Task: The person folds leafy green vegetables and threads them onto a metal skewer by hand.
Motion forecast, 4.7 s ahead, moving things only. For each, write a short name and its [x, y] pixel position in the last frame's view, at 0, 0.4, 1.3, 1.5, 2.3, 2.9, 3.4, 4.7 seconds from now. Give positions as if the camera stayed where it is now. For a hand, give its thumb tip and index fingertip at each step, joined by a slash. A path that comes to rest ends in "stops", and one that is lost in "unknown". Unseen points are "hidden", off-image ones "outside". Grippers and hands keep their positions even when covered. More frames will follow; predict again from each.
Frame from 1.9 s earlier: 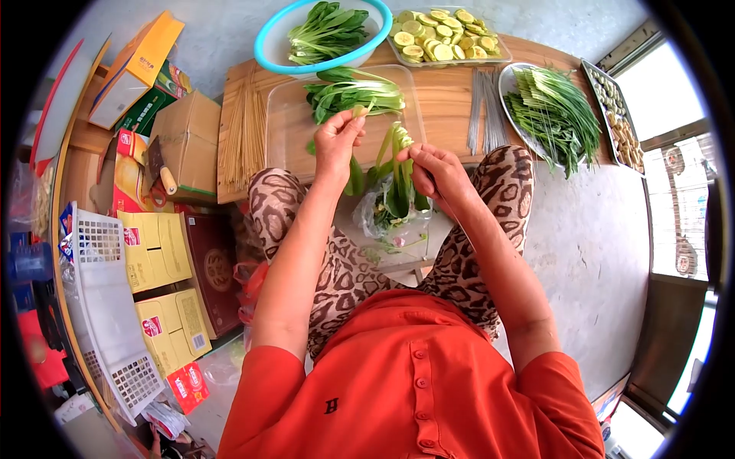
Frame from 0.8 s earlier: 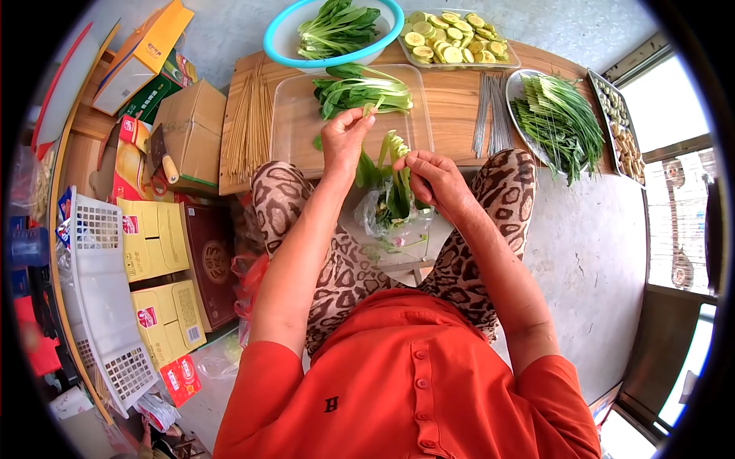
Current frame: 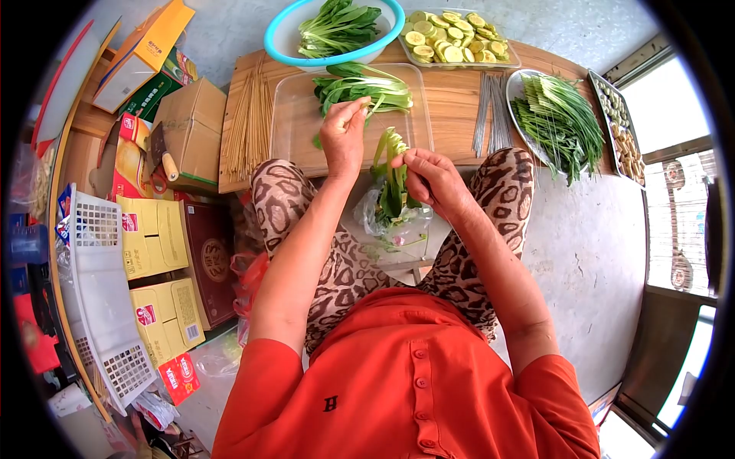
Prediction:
metal skewer with bok choy leaves: [397, 163] [397, 161] [469, 142] [482, 145] [481, 145] [477, 147] [476, 151] hidden
single bok choy leaf: [369, 116] [387, 133] hidden hidden hidden hidden hidden hidden
small bunch of bok choy leaves: hidden hidden hidden hidden hidden [352, 120] [354, 116] [352, 158]
left hand: [363, 110]/[365, 100] [383, 123]/[391, 111] [380, 104]/[374, 96] [384, 116]/[378, 111] [399, 118]/[399, 112] [375, 73]/[366, 71] [357, 120]/[353, 114] [358, 119]/[356, 114]

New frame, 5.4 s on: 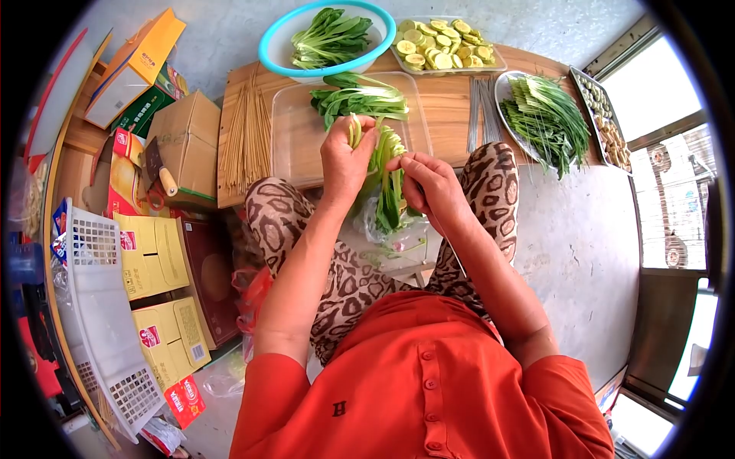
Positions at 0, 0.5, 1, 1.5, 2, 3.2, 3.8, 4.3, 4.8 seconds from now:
metal skewer with bok choy leaves: [390, 168] [402, 166] [406, 177] [398, 180] [396, 177] [392, 167] [402, 169] [385, 177] [384, 176]
small bunch of bok choy leaves: [363, 151] [362, 178] [354, 174] [355, 173] [354, 172] [358, 145] [349, 164] [357, 151] [358, 153]
left hand: [374, 129]/[370, 128] [366, 123]/[377, 131] [373, 125]/[384, 124] [370, 128]/[384, 125] [369, 128]/[381, 128] [366, 133]/[366, 119] [348, 114]/[361, 110] [361, 129]/[364, 121] [363, 131]/[359, 126]
right hand: [407, 161]/[392, 171] [425, 164]/[410, 172] [422, 177]/[409, 188] [416, 181]/[403, 193] [414, 178]/[401, 191] [413, 165]/[398, 175] [424, 167]/[410, 177] [407, 179]/[392, 190] [405, 178]/[391, 190]

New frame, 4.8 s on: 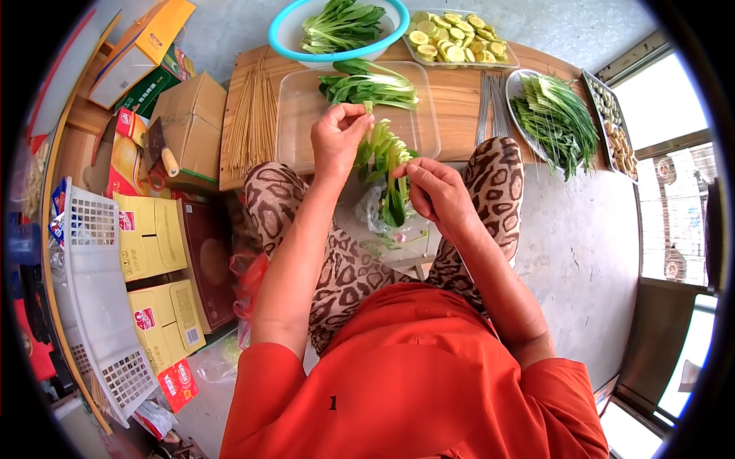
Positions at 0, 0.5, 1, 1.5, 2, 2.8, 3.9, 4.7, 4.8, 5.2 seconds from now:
metal skewer with bok choy leaves: [390, 164] [392, 160] [404, 160] [403, 172] [397, 178] [401, 172] [442, 167] [502, 157] [500, 157] [483, 162]
left hand: [371, 117]/[368, 112] [372, 118]/[370, 113] [389, 123]/[404, 119] [403, 159]/[408, 142] [401, 165]/[405, 153] [390, 135]/[408, 135] [412, 140]/[420, 137] [389, 100]/[391, 86] [390, 102]/[391, 90] [377, 77]/[373, 68]
right hand: [412, 167]/[397, 178] [412, 157]/[396, 168] [435, 157]/[418, 173] [436, 168]/[421, 185] [430, 171]/[417, 187] [433, 166]/[422, 184] [464, 169]/[453, 182] [514, 166]/[503, 171] [513, 166]/[502, 171] [499, 165]/[487, 172]

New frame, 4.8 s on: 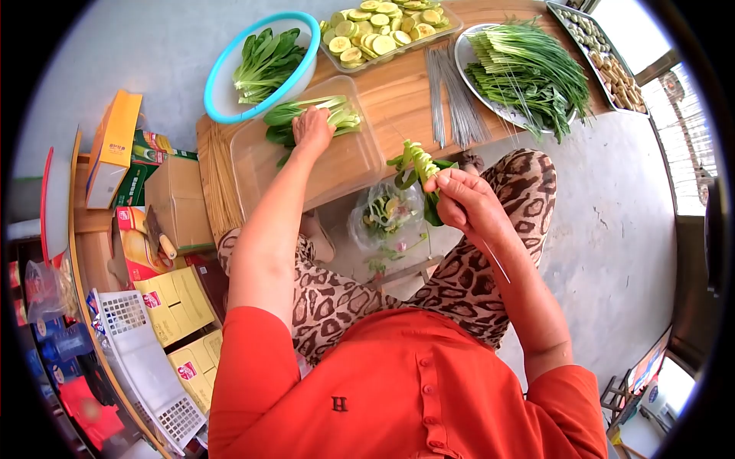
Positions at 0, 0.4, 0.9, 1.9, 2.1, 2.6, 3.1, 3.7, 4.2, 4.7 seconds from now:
metal skewer with bok choy leaves: [423, 173] [405, 185] [382, 204] [309, 223] [309, 223] [309, 223] [321, 200] [316, 194] [290, 228] [290, 222]
handful of bok choy leaves: [294, 126] [299, 137] [284, 177] [282, 199] [282, 199] [286, 202] [269, 203] [262, 202] [271, 211] [276, 214]
left hand: [330, 128]/[327, 115] [301, 113]/[296, 104] [266, 139]/[267, 130] [272, 171]/[272, 162] [272, 172]/[271, 163] [278, 174]/[277, 167] [243, 177]/[245, 162] [244, 174]/[243, 166] [258, 175]/[259, 169] [261, 176]/[261, 171]
right hand: [442, 178]/[429, 189] [425, 183]/[413, 196] [401, 204]/[392, 216] [318, 224]/[315, 236] [317, 224]/[314, 236] [316, 221]/[314, 233] [340, 197]/[332, 209] [330, 202]/[326, 212] [303, 230]/[303, 241] unknown

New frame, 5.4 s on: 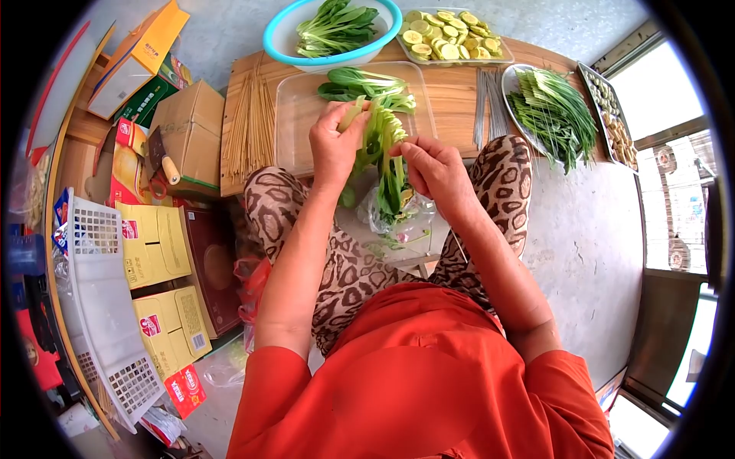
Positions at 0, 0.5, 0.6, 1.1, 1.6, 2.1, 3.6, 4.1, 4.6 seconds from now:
metal skewer with bok choy leaves: [387, 145] [385, 158] [385, 158] [387, 157] [396, 147] [394, 168] [387, 161] stops
handful of bok choy leaves: [353, 155] [351, 157] [351, 157] [350, 158] [352, 156] [331, 187] [348, 142] stops
left hand: [363, 111]/[363, 103] [356, 110]/[363, 106] [357, 111]/[363, 105] [360, 110]/[365, 106] [363, 115]/[358, 102] [359, 130]/[374, 125] [356, 110]/[373, 107] [354, 108]/[370, 106] [359, 110]/[375, 111]
right hand: [405, 147]/[393, 157] [406, 166]/[397, 180] [406, 165]/[397, 179] [406, 165]/[398, 179] [419, 150]/[407, 161] [420, 176]/[411, 189] [411, 170]/[400, 183] unknown

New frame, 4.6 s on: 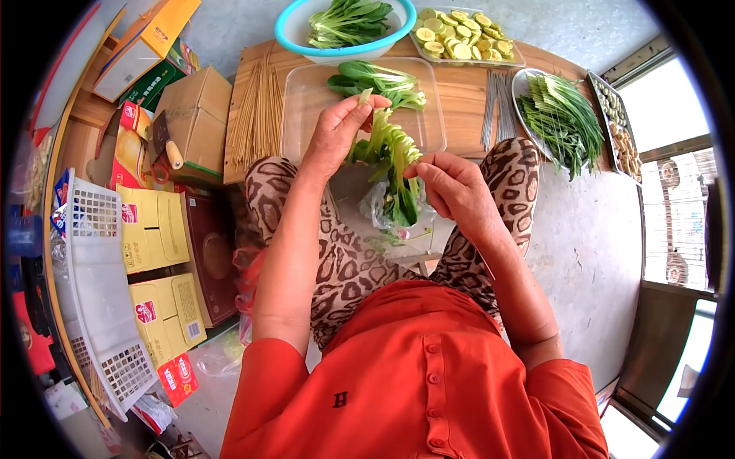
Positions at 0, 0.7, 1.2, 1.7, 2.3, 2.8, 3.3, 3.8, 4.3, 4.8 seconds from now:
metal skewer with bok choy leaves: [397, 154] [403, 153] [413, 153] [410, 162] [414, 170] [416, 163] [422, 171] [478, 165] [503, 158] [510, 157]
left hand: [371, 102]/[387, 104] [385, 121]/[400, 115] [394, 123]/[408, 117] [411, 141]/[419, 131] [423, 164]/[430, 150] [411, 130]/[428, 131] [421, 147]/[435, 145] [406, 115]/[411, 109] [409, 102]/[407, 79] [402, 92]/[392, 80]
right hand: [422, 165]/[409, 178] [443, 151]/[427, 167] [450, 153]/[436, 171] [453, 165]/[439, 180] [449, 176]/[442, 188] [450, 171]/[443, 183] [454, 173]/[445, 188] [505, 173]/[494, 185] [525, 173]/[517, 180] [531, 174]/[522, 181]

